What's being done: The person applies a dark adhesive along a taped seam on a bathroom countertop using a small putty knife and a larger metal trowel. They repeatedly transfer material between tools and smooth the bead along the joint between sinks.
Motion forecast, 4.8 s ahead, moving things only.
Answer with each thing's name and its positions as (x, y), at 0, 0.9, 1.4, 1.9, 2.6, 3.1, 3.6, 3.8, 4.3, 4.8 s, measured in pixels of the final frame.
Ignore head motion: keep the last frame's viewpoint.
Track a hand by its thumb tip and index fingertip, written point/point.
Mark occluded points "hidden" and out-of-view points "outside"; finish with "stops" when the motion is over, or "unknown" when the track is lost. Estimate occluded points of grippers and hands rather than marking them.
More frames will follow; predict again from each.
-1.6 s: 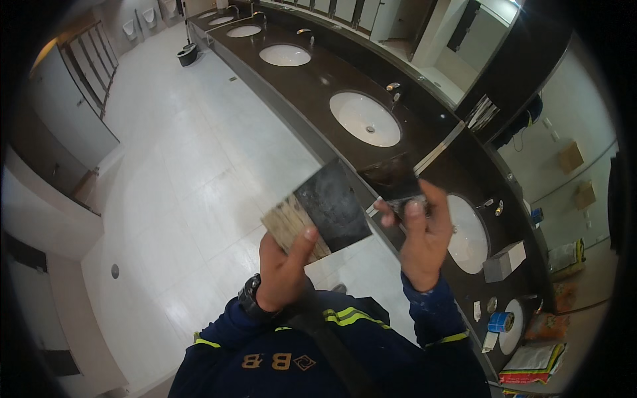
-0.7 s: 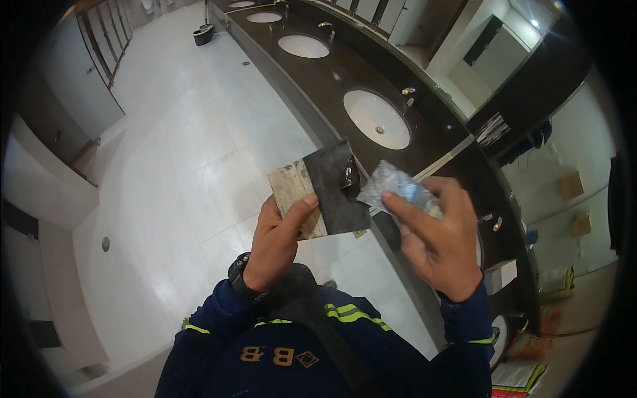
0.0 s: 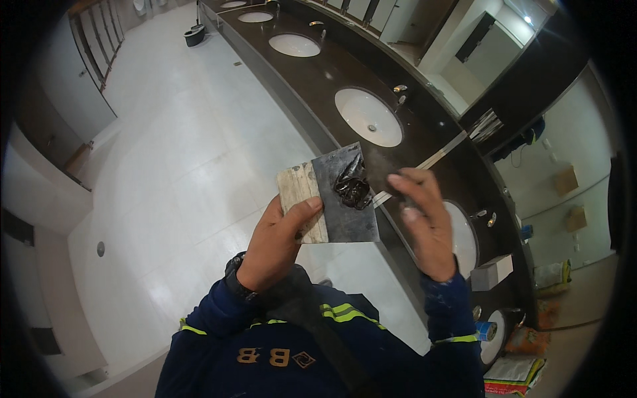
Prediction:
wide metal trowel with pale wooden handle: (328, 196) (391, 148) (359, 142) (352, 146) (406, 138) (420, 139) (418, 146) (418, 146) (418, 139) (418, 139)
small metal putty knife: (390, 177) (444, 162) (445, 162) (442, 160) (446, 160) (450, 160) (441, 149) (437, 149) (443, 158) (444, 160)
left hand: (313, 198)/(323, 186) (387, 146)/(383, 140) (359, 134)/(351, 135) (352, 138)/(343, 139) (402, 133)/(401, 134) (418, 135)/(419, 137) (417, 140)/(418, 144) (418, 141)/(418, 145) (416, 135)/(417, 137) (416, 134)/(417, 137)
right hand: (396, 218)/(390, 185) (457, 177)/(447, 160) (449, 170)/(448, 162) (445, 168)/(443, 160) (452, 166)/(448, 160) (452, 164)/(453, 161) (447, 156)/(445, 149) (443, 157)/(441, 149) (446, 166)/(445, 160) (447, 166)/(447, 161)

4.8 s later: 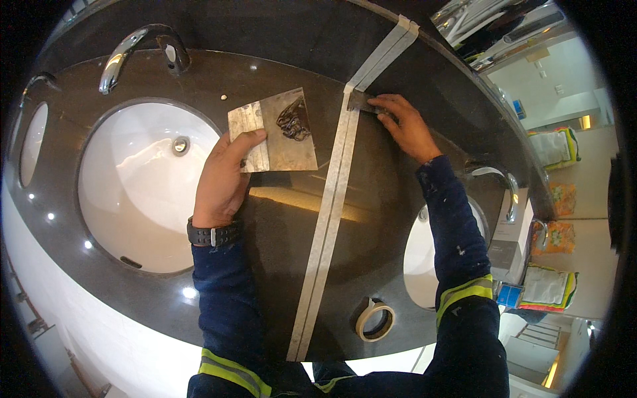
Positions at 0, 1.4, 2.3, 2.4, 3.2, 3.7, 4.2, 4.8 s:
small metal putty knife: (364, 102) (366, 98) (364, 89) (362, 89) (358, 99) (363, 110) (364, 98) (367, 114)
right hand: (382, 115)/(374, 101) (381, 99)/(387, 98) (376, 94)/(370, 86) (375, 94)/(369, 86) (374, 103)/(363, 97) (383, 115)/(372, 106) (380, 104)/(370, 94) (392, 122)/(374, 111)

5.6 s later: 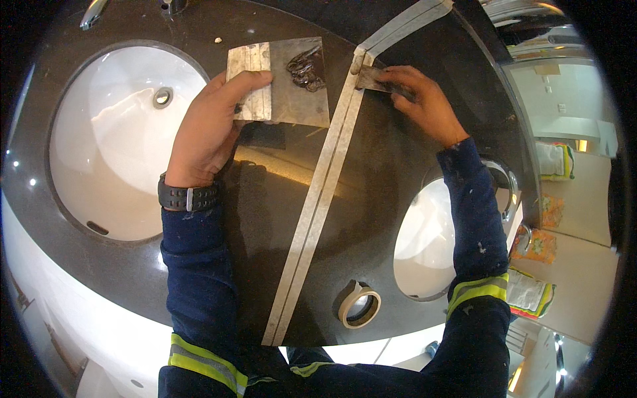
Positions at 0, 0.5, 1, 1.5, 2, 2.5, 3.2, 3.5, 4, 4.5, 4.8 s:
wide metal trowel with pale wooden handle: (280, 82) (277, 80) (279, 81) (279, 81) (280, 79) (284, 64) (277, 59) (273, 54) (247, 46) (238, 59) (236, 63)
small metal putty knife: (375, 80) (375, 86) (366, 101) (361, 115) (382, 70) (346, 75) (343, 83) (369, 76) (378, 78) (366, 87) (362, 103)
left hand: (263, 73)/(275, 69) (259, 71)/(272, 69) (261, 71)/(273, 68) (263, 71)/(273, 69) (261, 71)/(274, 69) (263, 65)/(280, 58) (255, 62)/(271, 54) (243, 58)/(263, 48) (222, 54)/(239, 46) (219, 50)/(235, 41) (221, 43)/(239, 34)
right hand: (398, 97)/(383, 77) (397, 103)/(384, 82) (390, 121)/(376, 98) (388, 134)/(375, 115) (401, 77)/(393, 63) (367, 105)/(352, 74) (354, 98)/(342, 69) (380, 92)/(369, 75) (390, 86)/(385, 73) (380, 95)/(369, 82) (378, 112)/(368, 99)

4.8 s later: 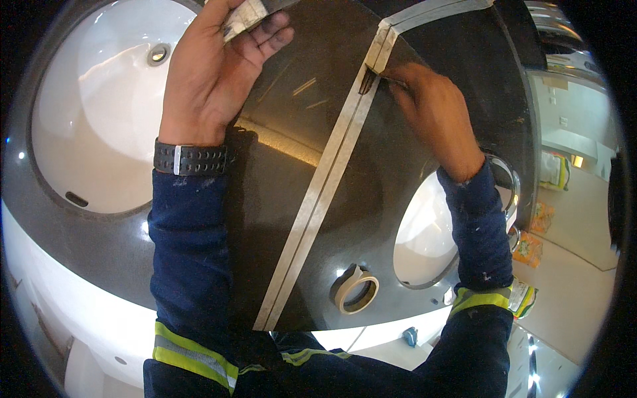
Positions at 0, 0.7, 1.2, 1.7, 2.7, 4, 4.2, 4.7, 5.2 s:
wide metal trowel with pale wooden handle: (257, 10) (255, 9) (307, 12) (315, 31) (300, 15) (302, 31) (303, 33) (308, 38) (304, 18)
small metal putty knife: (384, 77) (422, 93) (389, 50) (432, 37) (371, 119) (358, 140) (357, 142) (348, 166) (453, 83)
left hand: outside outside (280, 8)/(298, 5) (304, 21)/(314, 23) (275, 1)/(293, 0) (257, 55)/(296, 16) (254, 51)/(294, 15) (296, 7)/(310, 6) (280, 15)/(296, 13)
right hand: (400, 89)/(391, 74) (432, 106)/(425, 92) (416, 87)/(400, 49) (456, 86)/(441, 40) (396, 148)/(382, 122) (386, 170)/(373, 143) (386, 176)/(372, 148) (379, 198)/(366, 175) (450, 97)/(443, 70)

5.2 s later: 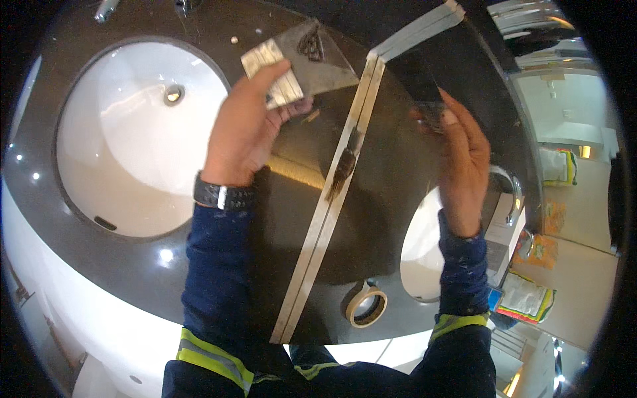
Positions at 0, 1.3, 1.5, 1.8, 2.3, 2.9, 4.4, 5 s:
wide metal trowel with pale wooden handle: (299, 65) (276, 57) (273, 66) (259, 82) hidden hidden outside hidden
small metal putty knife: (434, 107) (388, 129) (381, 134) (371, 139) (363, 164) (348, 187) outside hidden
left hand: (278, 64)/(292, 59) (246, 53)/(265, 42) (251, 43)/(280, 28) (252, 42)/(280, 32) (256, 39)/(284, 35) (257, 41)/(284, 39) outside unknown
right hand: (432, 121)/(425, 96) (404, 140)/(403, 131) (393, 144)/(388, 132) (386, 148)/(382, 136) (382, 179)/(374, 164) (375, 212)/(360, 194) outside unknown

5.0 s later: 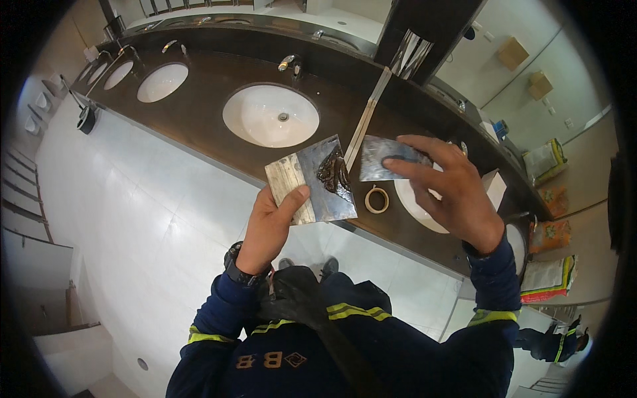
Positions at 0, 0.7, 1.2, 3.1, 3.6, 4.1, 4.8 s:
wide metal trowel with pale wooden handle: (312, 183) (236, 235) (232, 250) (275, 190) (231, 236) stops
small metal putty knife: (392, 159) (362, 150) (360, 152) (373, 145) (362, 145) (360, 149) (353, 162)
left hand: (305, 188)/(312, 181) (228, 242)/(230, 234) (238, 261)/(229, 251) (264, 196)/(265, 187) (226, 242)/(227, 238) (225, 244)/(225, 241) (220, 244)/(224, 241)
right hand: (419, 186)/(394, 165) (374, 159)/(365, 149) (372, 160)/(363, 151) (379, 147)/(375, 143) (367, 147)/(366, 142) (363, 149)/(363, 146) (359, 162)/(357, 158)

